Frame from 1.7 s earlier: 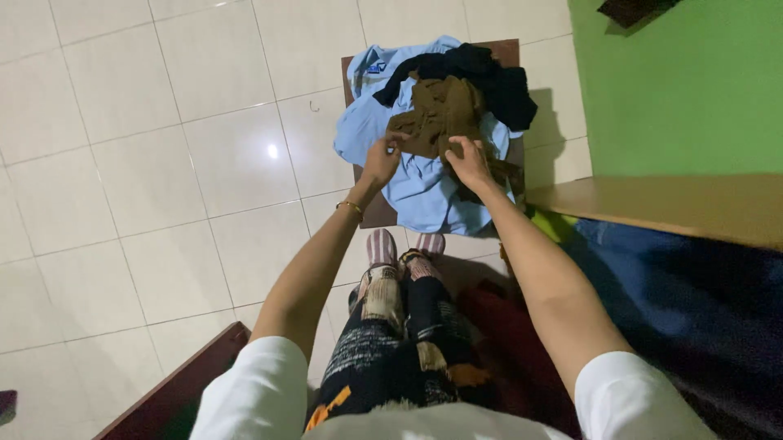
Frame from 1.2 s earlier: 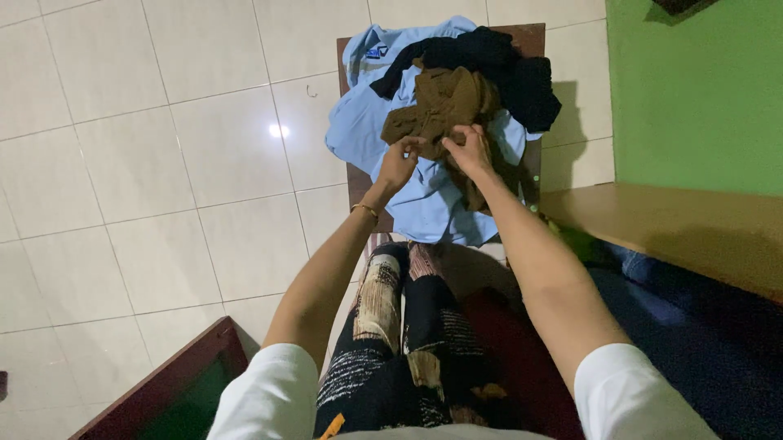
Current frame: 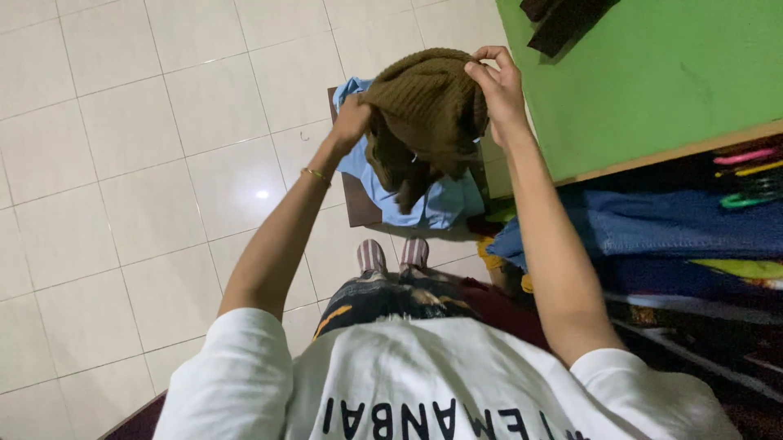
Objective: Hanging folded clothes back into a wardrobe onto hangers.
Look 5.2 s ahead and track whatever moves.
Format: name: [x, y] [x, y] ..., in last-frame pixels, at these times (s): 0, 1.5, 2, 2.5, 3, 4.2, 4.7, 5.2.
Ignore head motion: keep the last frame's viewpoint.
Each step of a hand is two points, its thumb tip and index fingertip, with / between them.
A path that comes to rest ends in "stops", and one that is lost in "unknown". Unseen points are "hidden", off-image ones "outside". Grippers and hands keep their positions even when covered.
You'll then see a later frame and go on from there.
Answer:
brown knit cardigan: [422, 116] [381, 141] [409, 122] [396, 139] [390, 154] [406, 145] [417, 193] [419, 139]
left hand: [369, 106]/[379, 99] [403, 75]/[394, 65] [368, 68]/[346, 59] [365, 36]/[403, 53] [415, 96]/[418, 71] [443, 109]/[431, 120] [455, 158]/[443, 124] [439, 159]/[442, 124]
right hand: [468, 65]/[474, 58] [418, 105]/[419, 83] [427, 85]/[430, 87] [421, 99]/[413, 110] [426, 100]/[427, 79] [408, 125]/[403, 122] [410, 108]/[405, 103] [448, 145]/[439, 136]

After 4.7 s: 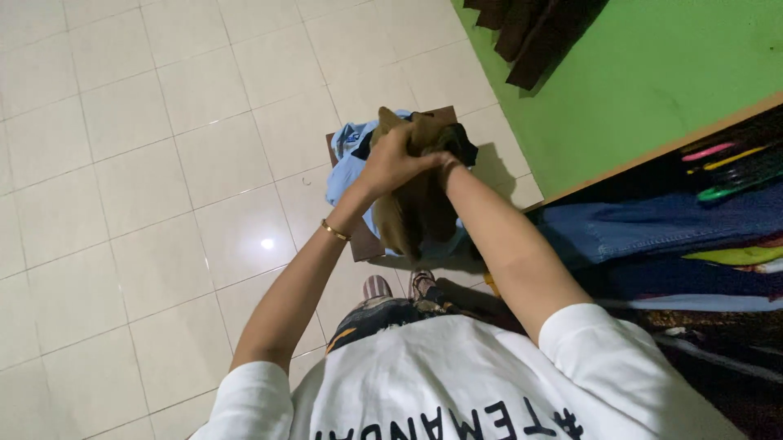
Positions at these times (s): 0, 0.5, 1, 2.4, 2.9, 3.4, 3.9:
brown knit cardigan: [414, 189] [414, 139] [402, 167] [389, 137] [391, 155] [397, 140] [388, 150]
left hand: [447, 160]/[433, 133] [432, 163]/[432, 133] [395, 136]/[394, 116] [385, 104]/[397, 111] [395, 98]/[414, 116] [379, 97]/[404, 116] [379, 112]/[388, 84]
right hand: [403, 124]/[398, 121] [440, 153]/[432, 147] [383, 127]/[377, 122] [438, 93]/[446, 88] [419, 112]/[425, 93] [435, 99]/[433, 95] [482, 81]/[492, 69]

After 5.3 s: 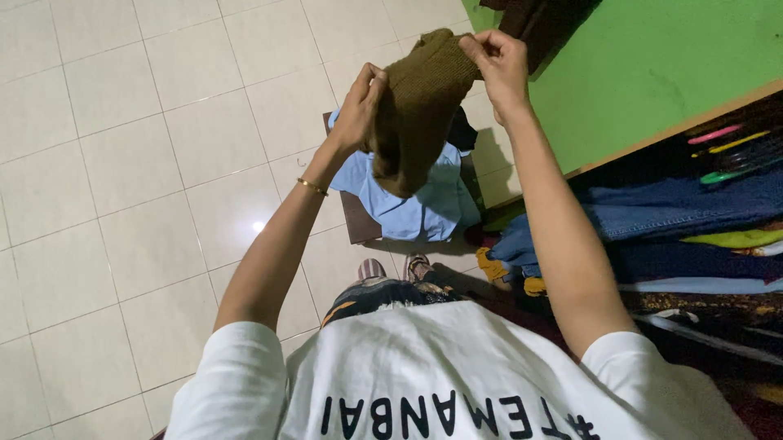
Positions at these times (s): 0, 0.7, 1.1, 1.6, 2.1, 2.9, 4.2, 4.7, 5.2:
brown knit cardigan: [416, 110] [418, 116] [401, 143] [418, 138] [427, 149] [430, 152] [422, 112] [439, 116] [404, 105]
left hand: [384, 74]/[385, 85] [390, 96]/[396, 107] [425, 88]/[431, 90] [449, 115]/[443, 106] [456, 139]/[446, 100] [438, 134]/[436, 104] [406, 84]/[397, 53] [422, 74]/[413, 40] [362, 80]/[350, 65]
right hand: [462, 42]/[466, 50] [480, 37]/[476, 49] [436, 123]/[426, 122] [403, 117]/[397, 102] [432, 94]/[408, 91] [398, 151]/[381, 119] [403, 117]/[394, 80] [432, 111]/[428, 80] [509, 69]/[506, 53]

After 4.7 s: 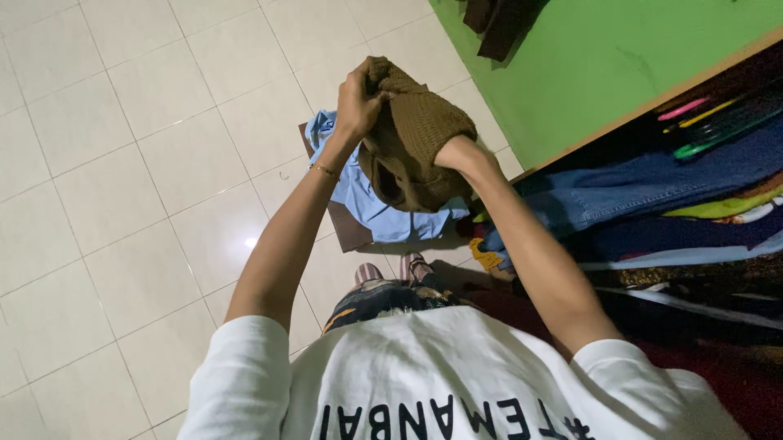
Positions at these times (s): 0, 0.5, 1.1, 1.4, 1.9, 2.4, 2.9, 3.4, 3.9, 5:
brown knit cardigan: [414, 137] [375, 130] [390, 145] [409, 122] [420, 125] [396, 157] [390, 203] [396, 157] stops
green plastic hanger: [700, 148] [700, 148] [700, 148] [700, 148] [700, 148] [700, 148] [700, 148] [700, 148] [700, 148] outside
left hand: [393, 93]/[379, 60] [333, 104]/[319, 90] [386, 104]/[401, 77] [374, 113]/[376, 66] [356, 116]/[348, 115] [350, 131]/[343, 133] [367, 178]/[359, 172] [487, 159]/[496, 147] [697, 156]/[716, 144] [740, 134]/[728, 144]
right hand: [406, 130]/[398, 100] [477, 87]/[472, 71] [395, 143]/[401, 61] [438, 75]/[436, 49] [478, 58]/[468, 35] [442, 120]/[436, 127] [421, 181]/[420, 180] [513, 149]/[507, 146] [782, 132]/outside [764, 109]/[781, 95]

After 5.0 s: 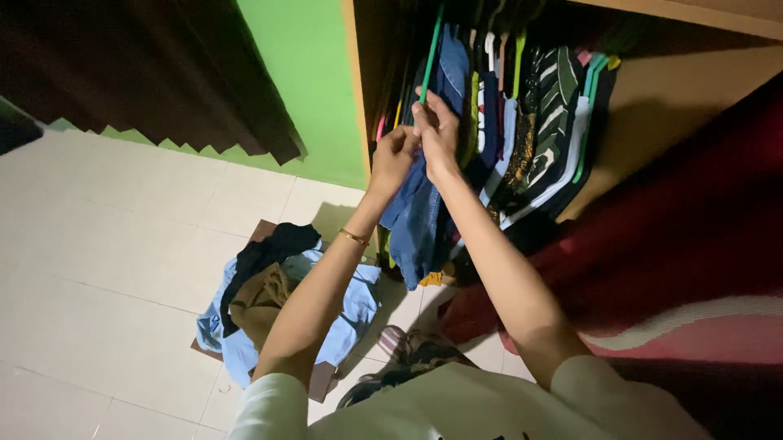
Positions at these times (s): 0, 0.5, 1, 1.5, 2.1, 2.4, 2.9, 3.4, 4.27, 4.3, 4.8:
brown knit cardigan: [259, 302] [259, 302] [259, 302] [259, 302] [277, 325] [279, 328] [267, 332] [212, 350] [185, 378] [184, 379] [199, 370]
green plastic hanger: [431, 64] [362, 117] [251, 212] [226, 294] [230, 304] [228, 303] [224, 309] [201, 313] [189, 310] [188, 311] [201, 313]
left hand: [417, 131]/[422, 137] [342, 186]/[348, 182] [207, 278]/[220, 272] [229, 341]/[221, 336] [278, 325]/[266, 313] [279, 322]/[260, 334] [228, 340]/[242, 350] [172, 342]/[179, 337] [171, 338]/[156, 319] [169, 341]/[154, 322] [182, 330]/[137, 324]
right hand: [415, 106]/[416, 90] [352, 144]/[368, 138] [271, 186]/[289, 159] [255, 263]/[262, 256] [255, 286]/[262, 282] [254, 286]/[261, 282] [251, 283]/[260, 279] [227, 284]/[237, 277] [204, 284]/[208, 282] [204, 285]/[207, 283] [206, 311]/[210, 291]

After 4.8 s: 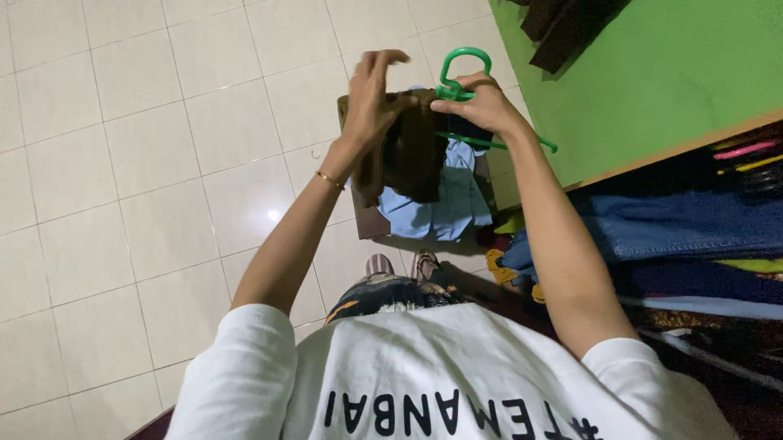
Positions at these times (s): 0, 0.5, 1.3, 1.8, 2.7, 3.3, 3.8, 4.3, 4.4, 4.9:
brown knit cardigan: [401, 147] [401, 135] [401, 124] [408, 130] [417, 136] [406, 151] [377, 140] [384, 140] [384, 140] [402, 131]
green plastic hanger: [455, 110] [461, 110] [474, 99] [480, 101] [482, 101] [442, 109] [423, 110] [423, 115] [422, 114] [407, 100]
left hand: [414, 104]/[405, 62] [350, 111]/[354, 81] [341, 106]/[349, 78] [356, 103]/[368, 88] [350, 110]/[362, 96] [405, 119]/[414, 90] [389, 98]/[398, 84] [395, 104]/[407, 92] [393, 105]/[405, 93] [376, 96]/[386, 83]
right hand: [433, 109]/[444, 97] [440, 110]/[451, 100] [452, 93]/[461, 89] [458, 97]/[466, 90] [458, 93]/[475, 100] [418, 103]/[439, 109] [451, 114]/[438, 101] [423, 130]/[430, 125] [432, 105]/[431, 106] [474, 109]/[462, 93]

